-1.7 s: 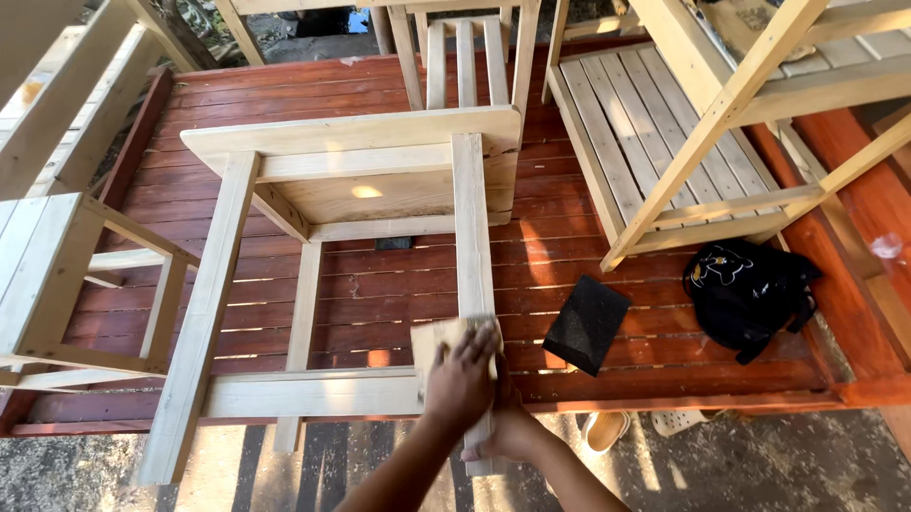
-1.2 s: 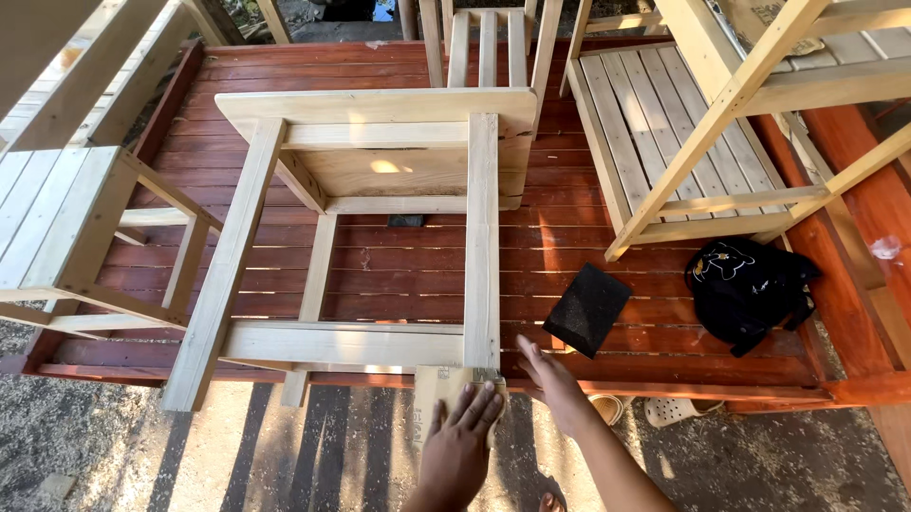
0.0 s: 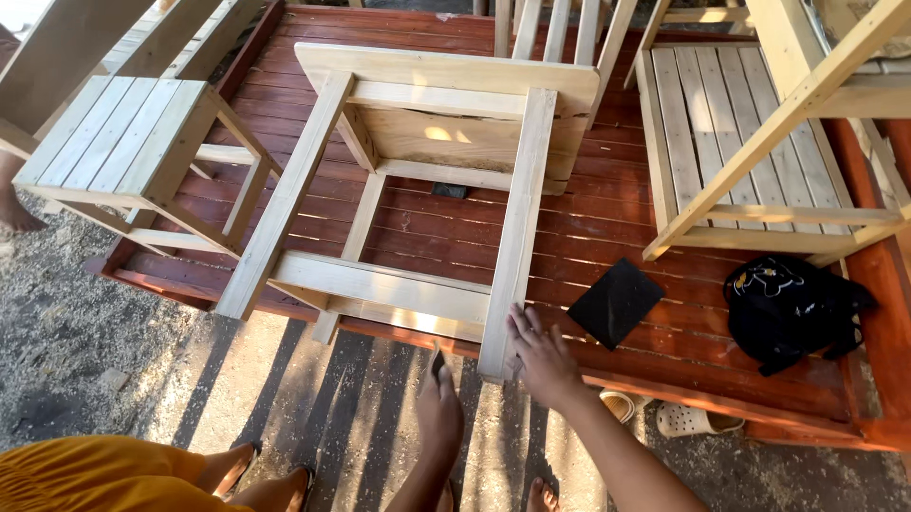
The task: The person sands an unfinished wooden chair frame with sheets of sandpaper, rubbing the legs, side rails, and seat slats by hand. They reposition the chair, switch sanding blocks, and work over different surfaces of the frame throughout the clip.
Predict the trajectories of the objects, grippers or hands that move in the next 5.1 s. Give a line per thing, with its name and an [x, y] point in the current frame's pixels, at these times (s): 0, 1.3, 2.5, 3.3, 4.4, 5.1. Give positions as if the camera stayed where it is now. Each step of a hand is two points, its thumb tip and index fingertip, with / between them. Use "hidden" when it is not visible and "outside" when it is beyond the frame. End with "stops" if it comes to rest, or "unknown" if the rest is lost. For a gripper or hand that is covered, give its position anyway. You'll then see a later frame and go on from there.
tan-backed sandpaper sheet: [438, 367] [506, 390] [482, 384] [447, 354] [468, 362] [462, 360]
left hand: [450, 369]/[447, 352] [458, 377]/[477, 354] [461, 369]/[476, 358] [445, 362]/[462, 355] [458, 373]/[474, 362] [455, 371]/[467, 364]
right hand: [507, 357]/[510, 312] [533, 354]/[498, 315] [521, 358]/[493, 312] [529, 360]/[497, 307] [529, 363]/[497, 309] [536, 355]/[496, 308]

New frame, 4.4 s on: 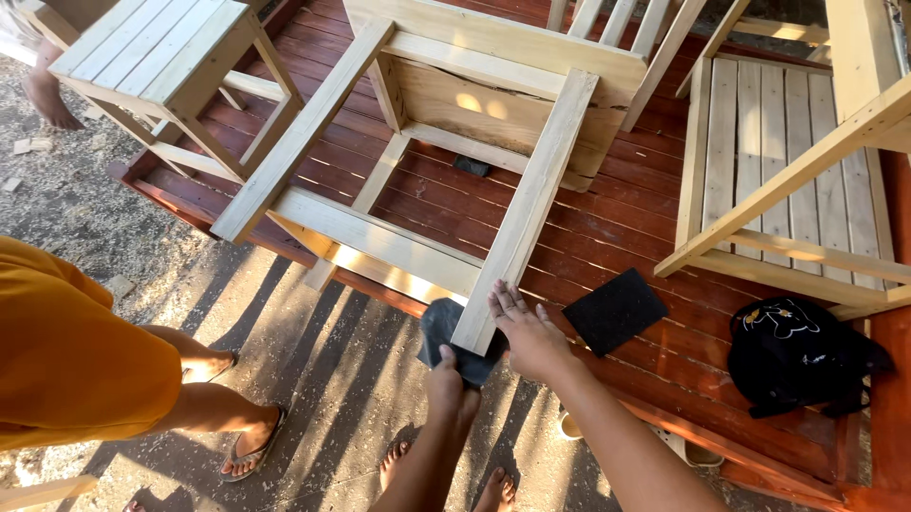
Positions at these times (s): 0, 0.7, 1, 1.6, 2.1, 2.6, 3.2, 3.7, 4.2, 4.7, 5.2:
tan-backed sandpaper sheet: [453, 338] [447, 335] [447, 333] [446, 296] [467, 308] [475, 319] [450, 297] [475, 330] [484, 329] [437, 222] [323, 219]
left hand: [441, 347]/[459, 340] [438, 344]/[452, 341] [430, 338]/[446, 333] [479, 327]/[443, 307] [497, 332]/[459, 302] [494, 336]/[470, 307] [460, 308]/[434, 297] [502, 360]/[508, 322] [505, 366]/[507, 335] [437, 259]/[439, 222] [350, 239]/[347, 215]
right hand: [511, 350]/[491, 290] [520, 344]/[490, 289] [522, 347]/[488, 293] [530, 341]/[487, 293] [507, 341]/[484, 297] [512, 343]/[487, 306] [521, 339]/[489, 288] [559, 350]/[552, 309] [562, 347]/[562, 315] [503, 294]/[519, 268] [493, 300]/[523, 271]

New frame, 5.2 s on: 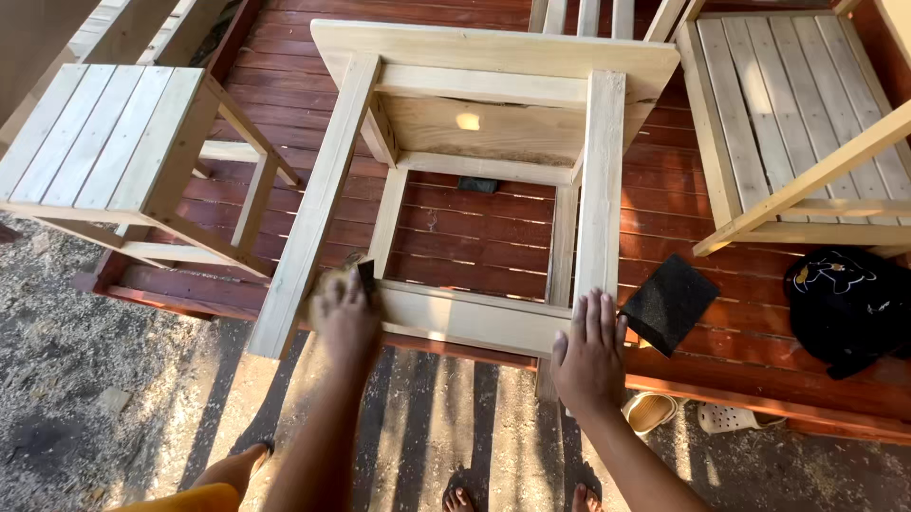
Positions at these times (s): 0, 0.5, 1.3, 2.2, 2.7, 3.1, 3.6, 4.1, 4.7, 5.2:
tan-backed sandpaper sheet: [346, 284] [399, 301] [349, 286] [349, 281] [480, 299] [530, 308] [536, 316] [489, 304] [453, 302] [356, 247]
left hand: [381, 299]/[369, 273] [435, 307]/[432, 271] [374, 296]/[373, 293] [379, 281]/[375, 287] [479, 311]/[473, 309] [553, 324]/[537, 326] [566, 325]/[563, 320] [510, 306]/[495, 320] [464, 318]/[476, 308] [372, 273]/[383, 275]

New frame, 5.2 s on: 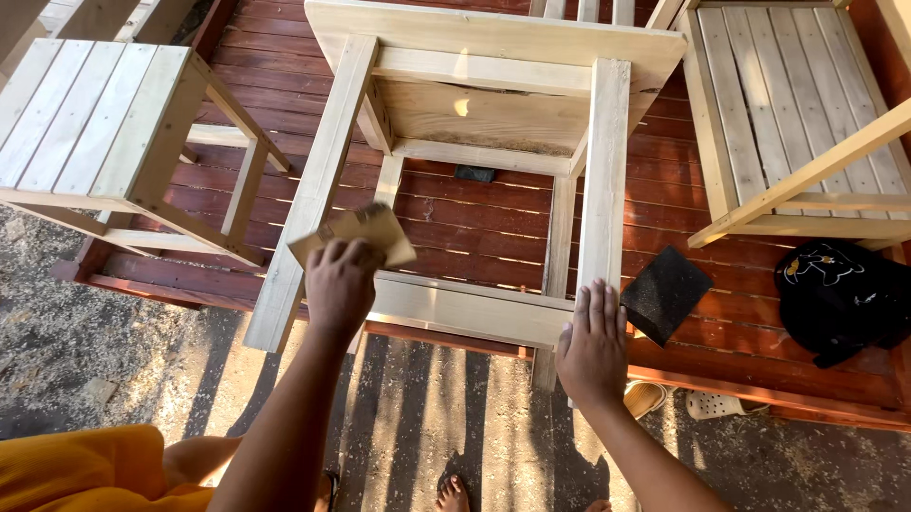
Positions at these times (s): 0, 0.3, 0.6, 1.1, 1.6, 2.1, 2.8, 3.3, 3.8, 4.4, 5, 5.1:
tan-backed sandpaper sheet: [353, 238] [371, 272] [472, 287] [363, 266] [367, 263] [421, 275] [357, 272] [523, 292] [471, 284] [500, 287] [519, 295] [492, 288]
left hand: [369, 263]/[380, 265] [407, 286]/[409, 282] [490, 309]/[499, 301] [374, 300]/[354, 271] [353, 288]/[360, 275] [434, 290]/[444, 288] [360, 290]/[377, 280] [522, 308]/[531, 308] [486, 309]/[497, 301] [526, 316]/[538, 306] [559, 328]/[565, 315] [526, 313]/[538, 307]

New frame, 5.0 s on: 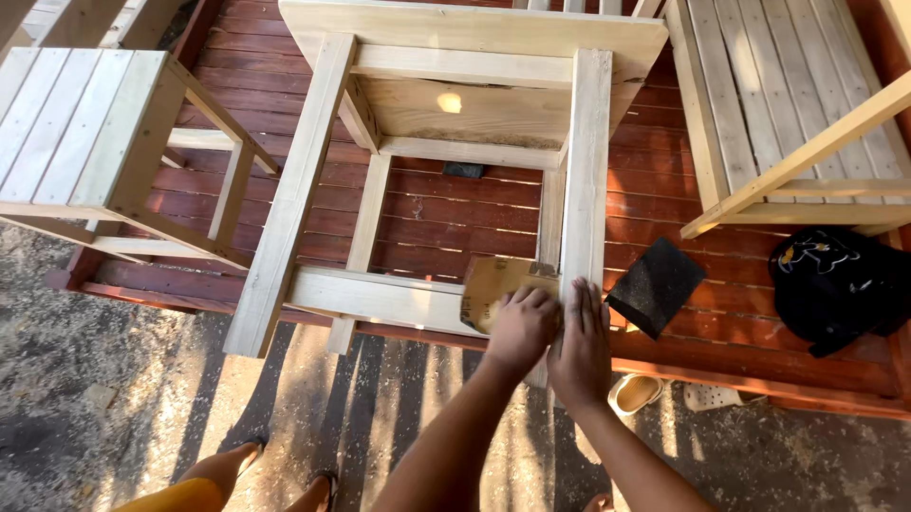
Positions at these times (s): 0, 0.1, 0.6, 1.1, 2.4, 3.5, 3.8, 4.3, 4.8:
tan-backed sandpaper sheet: [507, 292] [479, 286] [506, 300] [507, 289] [481, 314] [490, 304] [494, 327] [497, 311] [503, 309]
left hand: [548, 325]/[554, 311] [514, 310]/[526, 304] [537, 324]/[549, 309] [542, 318]/[548, 308] [505, 346]/[503, 305] [537, 322]/[537, 306] [550, 330]/[550, 303] [546, 324]/[546, 305] [548, 316]/[548, 295]

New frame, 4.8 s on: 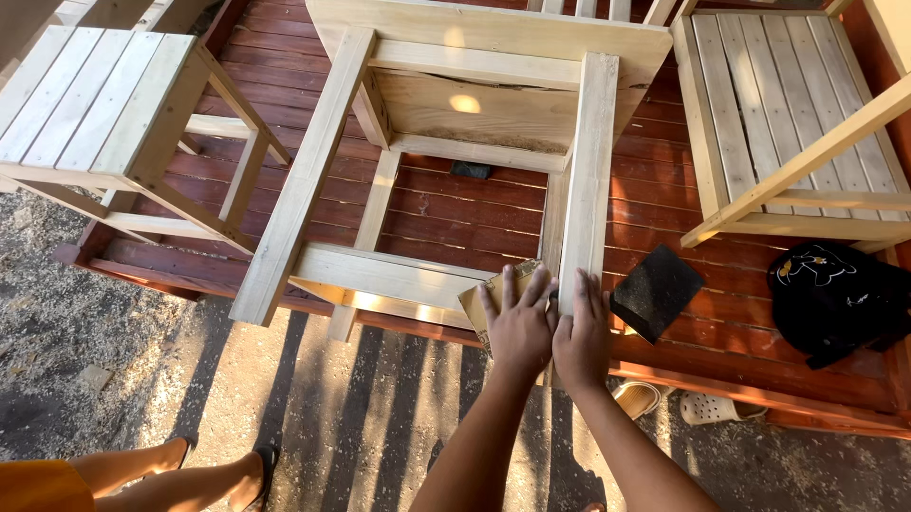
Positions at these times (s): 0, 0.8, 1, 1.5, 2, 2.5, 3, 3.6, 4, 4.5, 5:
tan-backed sandpaper sheet: [504, 302] [442, 313] [482, 321] [309, 299] [372, 314] [363, 309] [450, 323] [322, 293] [508, 345] [338, 326] [490, 328]
left hand: [548, 310]/[549, 290] [490, 327]/[479, 299] [522, 345]/[526, 325] [349, 278]/[318, 258] [396, 315]/[391, 288] [393, 311]/[386, 281] [472, 331]/[484, 300] [352, 292]/[348, 285] [544, 369]/[556, 325] [311, 313]/[330, 309] [449, 308]/[461, 306]

